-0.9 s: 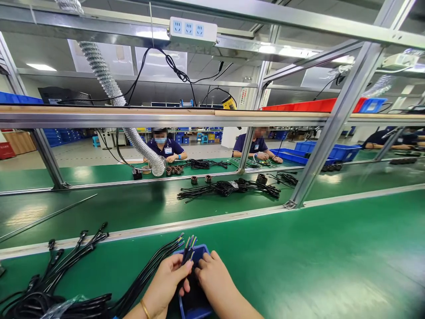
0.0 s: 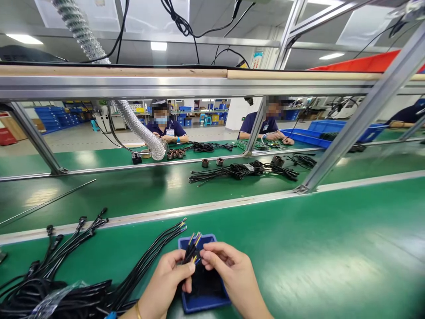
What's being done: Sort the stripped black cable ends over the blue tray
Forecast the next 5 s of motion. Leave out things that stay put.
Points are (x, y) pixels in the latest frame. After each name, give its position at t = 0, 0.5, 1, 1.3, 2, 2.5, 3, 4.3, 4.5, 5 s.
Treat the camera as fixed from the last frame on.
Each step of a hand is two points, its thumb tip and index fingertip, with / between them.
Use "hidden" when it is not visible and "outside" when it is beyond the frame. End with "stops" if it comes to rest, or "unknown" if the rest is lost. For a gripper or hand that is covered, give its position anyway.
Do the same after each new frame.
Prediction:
right hand: (202, 252)/(202, 249) (197, 261)/(196, 261) (204, 248)/(198, 247) (195, 264)/(197, 271) (202, 250)/(202, 258) (205, 243)/(198, 247) (201, 251)/(200, 253) (228, 232)/(230, 234) (209, 245)/(210, 241) (200, 258)/(199, 266)

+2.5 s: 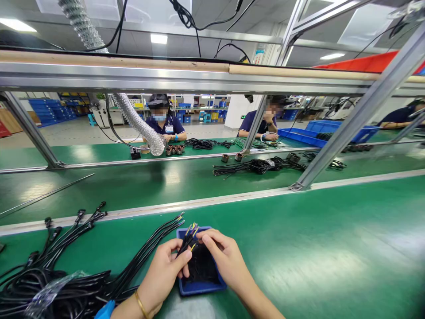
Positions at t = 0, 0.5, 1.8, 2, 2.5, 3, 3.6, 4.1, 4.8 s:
left hand: (196, 249)/(192, 255) (199, 253)/(194, 257) (196, 253)/(191, 261) (198, 255)/(193, 261) (198, 257)/(194, 261) (198, 259)/(193, 260) (201, 253)/(198, 257) (200, 245)/(197, 254) (202, 251)/(200, 253)
right hand: (202, 235)/(195, 238) (198, 242)/(197, 244) (225, 225)/(226, 227) (206, 236)/(206, 233) (197, 248)/(195, 255) (202, 285)/(198, 285) (191, 255)/(192, 262) (206, 242)/(205, 250) (207, 240)/(206, 249)

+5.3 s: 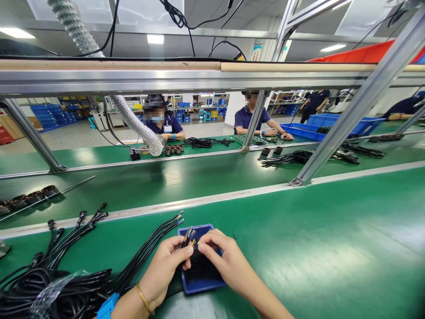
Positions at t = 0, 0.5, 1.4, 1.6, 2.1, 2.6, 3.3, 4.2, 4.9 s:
left hand: (197, 247)/(196, 250) (197, 247)/(195, 252) (200, 250)/(195, 253) (201, 250)/(196, 253) (200, 251)/(195, 259) (200, 251)/(197, 256) (197, 258)/(189, 251) (199, 251)/(196, 254) (198, 256)/(192, 254)
right hand: (199, 244)/(199, 253) (204, 234)/(206, 246) (202, 238)/(204, 249) (199, 240)/(200, 249) (202, 237)/(202, 248) (197, 243)/(197, 252) (198, 248)/(197, 253) (191, 257)/(192, 258) (206, 242)/(203, 248)

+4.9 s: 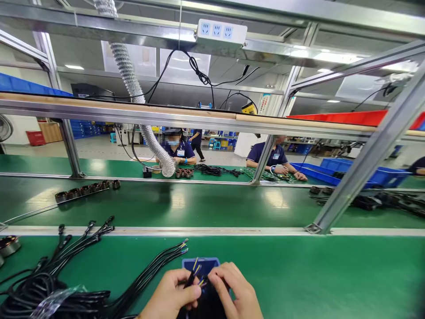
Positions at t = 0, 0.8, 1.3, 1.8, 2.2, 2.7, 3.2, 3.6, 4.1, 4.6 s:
right hand: (213, 276)/(209, 284) (210, 272)/(204, 270) (207, 277)/(203, 273) (207, 277)/(203, 274) (210, 271)/(204, 262) (201, 291)/(197, 285) (208, 279)/(200, 283) (196, 289)/(195, 297) (210, 269)/(207, 279) (207, 285)/(201, 285)

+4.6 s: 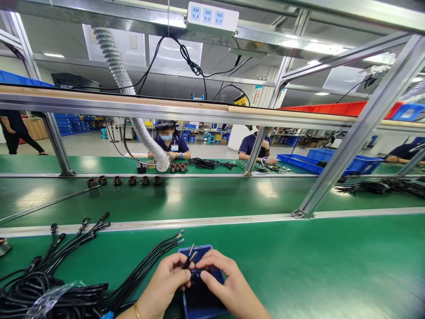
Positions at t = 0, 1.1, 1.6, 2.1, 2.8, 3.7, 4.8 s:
left hand: (198, 272)/(191, 269) (201, 267)/(198, 276) (197, 264)/(194, 276) (198, 265)/(194, 276) (197, 263)/(192, 275) (200, 267)/(192, 281) unknown
right hand: (203, 271)/(196, 271) (200, 276)/(196, 282) (201, 259)/(201, 266) (202, 260)/(200, 264) (208, 264)/(197, 257) (209, 268)/(197, 263) unknown

